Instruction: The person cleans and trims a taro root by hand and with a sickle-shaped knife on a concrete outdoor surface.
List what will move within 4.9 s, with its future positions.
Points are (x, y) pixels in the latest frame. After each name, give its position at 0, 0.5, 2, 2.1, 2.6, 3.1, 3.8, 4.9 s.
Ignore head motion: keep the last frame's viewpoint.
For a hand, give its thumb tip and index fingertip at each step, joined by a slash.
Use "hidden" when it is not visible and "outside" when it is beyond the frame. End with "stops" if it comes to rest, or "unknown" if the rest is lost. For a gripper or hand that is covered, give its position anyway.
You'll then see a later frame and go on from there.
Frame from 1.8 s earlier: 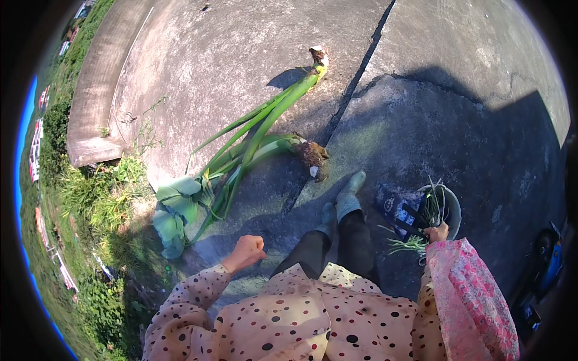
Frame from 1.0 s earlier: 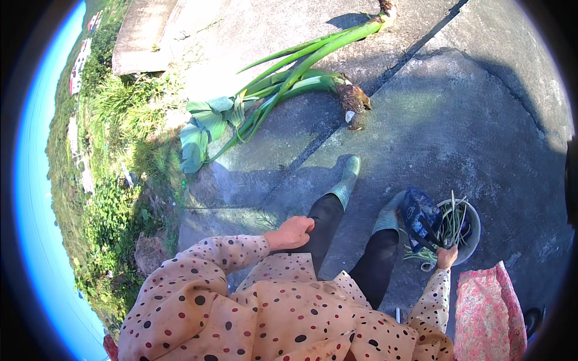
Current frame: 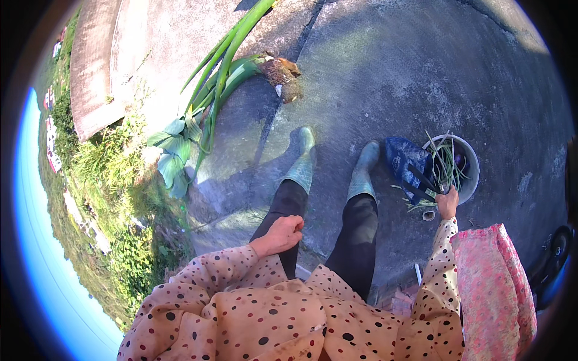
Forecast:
sickle with wooden handle: hidden (428, 179) (436, 174) (432, 175) (418, 194) hidden hidden hidden
gray bucket of vegetables: (451, 169) (436, 161) (431, 159) (433, 161) (431, 152) stops
dark blue tote bag: (408, 167) (395, 163) (393, 164) (393, 164) (393, 164) hidden hidden hidden
left hand: (299, 234)/(299, 230) (300, 225)/(300, 222) (355, 139)/(355, 153) (331, 120)/(352, 140) (340, 163)/(339, 160) (235, 155)/(239, 153) (245, 116)/(246, 116) (227, 144)/(227, 139)
right hand: (441, 195)/(446, 187) (421, 189)/(426, 182) (428, 190)/(435, 190) (426, 189)/(433, 188) (425, 169)/(429, 161) (323, 139)/(325, 126) (307, 76)/(309, 73) (314, 115)/(319, 112)

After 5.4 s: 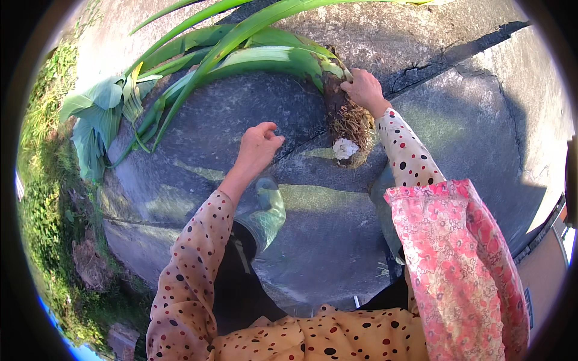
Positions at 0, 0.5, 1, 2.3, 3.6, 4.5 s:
large brown hairy taro root: (349, 126) (348, 127) (346, 127) (346, 132) (344, 134) (333, 136)
dark green leafy taro stalks: (244, 60) (259, 56) (244, 58) (216, 70) (249, 58) (247, 61)
left hand: (279, 140)/(272, 131) (318, 70)/(304, 77) (309, 63)/(301, 70) (314, 59)/(315, 67) (311, 81)/(323, 61) (319, 66)/(317, 69)
right hand: (343, 88)/(350, 84) (335, 83)/(343, 80) (327, 80)/(335, 62) (323, 85)/(333, 59) (325, 81)/(329, 67) (340, 92)/(337, 99)

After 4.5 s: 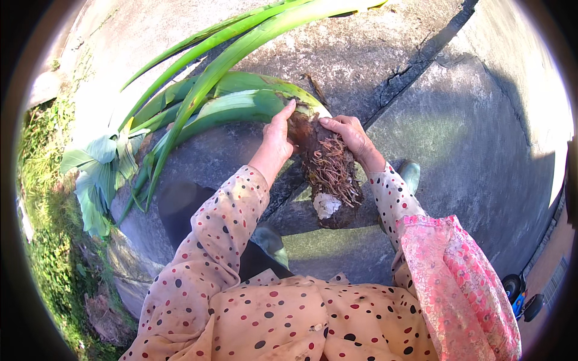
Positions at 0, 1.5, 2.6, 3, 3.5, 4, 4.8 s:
large brown hairy taro root: (329, 170) (335, 152) (303, 132) (321, 146) (331, 150) (333, 143) (337, 142)
sickle with wooden handle: hidden hidden (420, 319) (452, 307) (494, 285) (400, 102) (315, 96)
dark green leafy taro stalks: (226, 104) (233, 97) (236, 106) (236, 76) (226, 102) (221, 110) (231, 113)
left hand: (297, 95)/(298, 100) (299, 124)/(309, 92) (273, 102)/(289, 78) (291, 112)/(301, 85) (299, 120)/(295, 88) (359, 160)/(327, 165) (367, 173)/(320, 170)
right hand: (325, 119)/(326, 129) (455, 114)/(453, 106) (429, 301)/(436, 303) (443, 297)/(448, 297) (488, 288)/(490, 290) (425, 131)/(423, 118) (348, 109)/(337, 99)

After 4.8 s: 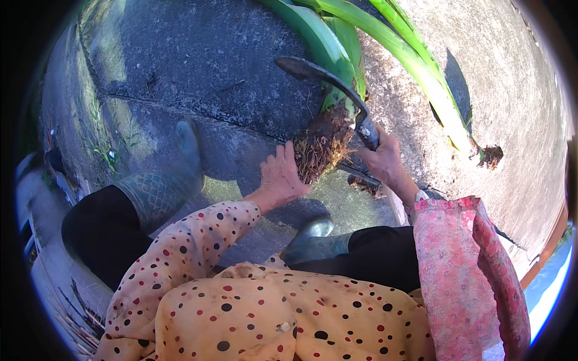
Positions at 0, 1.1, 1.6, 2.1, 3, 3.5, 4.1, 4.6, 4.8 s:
large brown hairy taro root: (320, 147) (322, 147) (320, 148) (321, 144) (323, 144) (313, 151) (311, 150) (307, 163) (310, 162)
sickle with wooden handle: (359, 113) (344, 135) (350, 145) (383, 160) (391, 141) (399, 115) (381, 131) (404, 128) (416, 129)
left hand: (306, 188)/(285, 143) (307, 188)/(289, 149) (305, 183)/(289, 146) (306, 183)/(290, 143) (308, 185)/(291, 147) (299, 188)/(283, 147) (298, 188)/(281, 145) (289, 200)/(278, 154) (291, 199)/(283, 156)
right hand: (359, 148)/(363, 134) (379, 162)/(382, 155) (375, 164)/(375, 152) (375, 144)/(376, 133) (413, 155)/(416, 150) (423, 165)/(425, 158) (402, 166)/(405, 160) (410, 168)/(412, 162) (407, 158)/(412, 154)

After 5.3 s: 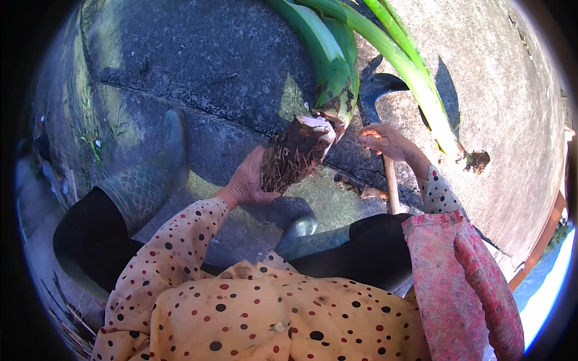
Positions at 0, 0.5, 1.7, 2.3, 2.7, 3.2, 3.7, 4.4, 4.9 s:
large brown hairy taro root: (295, 154) (280, 145) (311, 137) (258, 108) (256, 107) (309, 106) (371, 213) outside (314, 133)
small brown taro peel scrap: hidden hidden (411, 78) (429, 61) (370, 91) stops
left hand: (277, 194)/(263, 147) (274, 182)/(260, 136) (287, 142)/(312, 67) (216, 73)/(247, 53) (209, 83)/(241, 58) (280, 173)/(290, 46) (336, 319)/(343, 36) outside/(532, 138) (312, 98)/(316, 58)
right hand: (359, 144)/(361, 135) (294, 124)/(286, 109) (368, 95)/(367, 80) (435, 78)/(415, 70) (372, 80)/(379, 81) (283, 178)/(337, 55) (356, 256)/(434, 102) unknown

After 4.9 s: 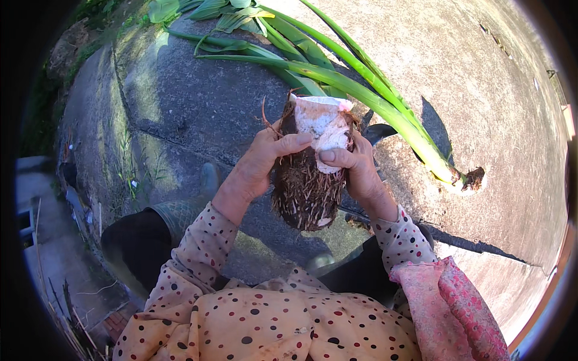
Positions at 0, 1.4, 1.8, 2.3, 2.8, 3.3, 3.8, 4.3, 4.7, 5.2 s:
large brown hairy taro root: (312, 162) (317, 149) (331, 141) (328, 142) (321, 142) (330, 143) (326, 143) (308, 106) (323, 143) (329, 146)
sickle with wooden handle: (377, 135) (375, 170) (411, 148) (362, 128) (390, 84) (363, 133) (360, 136) (372, 89) (350, 144) (335, 121)
left hand: (306, 138)/(309, 118) (314, 153)/(314, 151) (330, 155)/(312, 133) (331, 147)/(314, 143) (323, 149)/(305, 152) (331, 149)/(314, 145) (329, 148)/(328, 144) (321, 116)/(295, 97) (330, 171)/(299, 145) (320, 171)/(306, 137)
right hand: (324, 156)/(320, 122) (380, 202)/(386, 194) (399, 194)/(396, 186) (366, 160)/(368, 152) (367, 135)/(366, 123) (373, 166)/(376, 164) (371, 167)/(373, 164) (377, 132)/(378, 124) (362, 167)/(365, 161) (355, 158)/(360, 153)

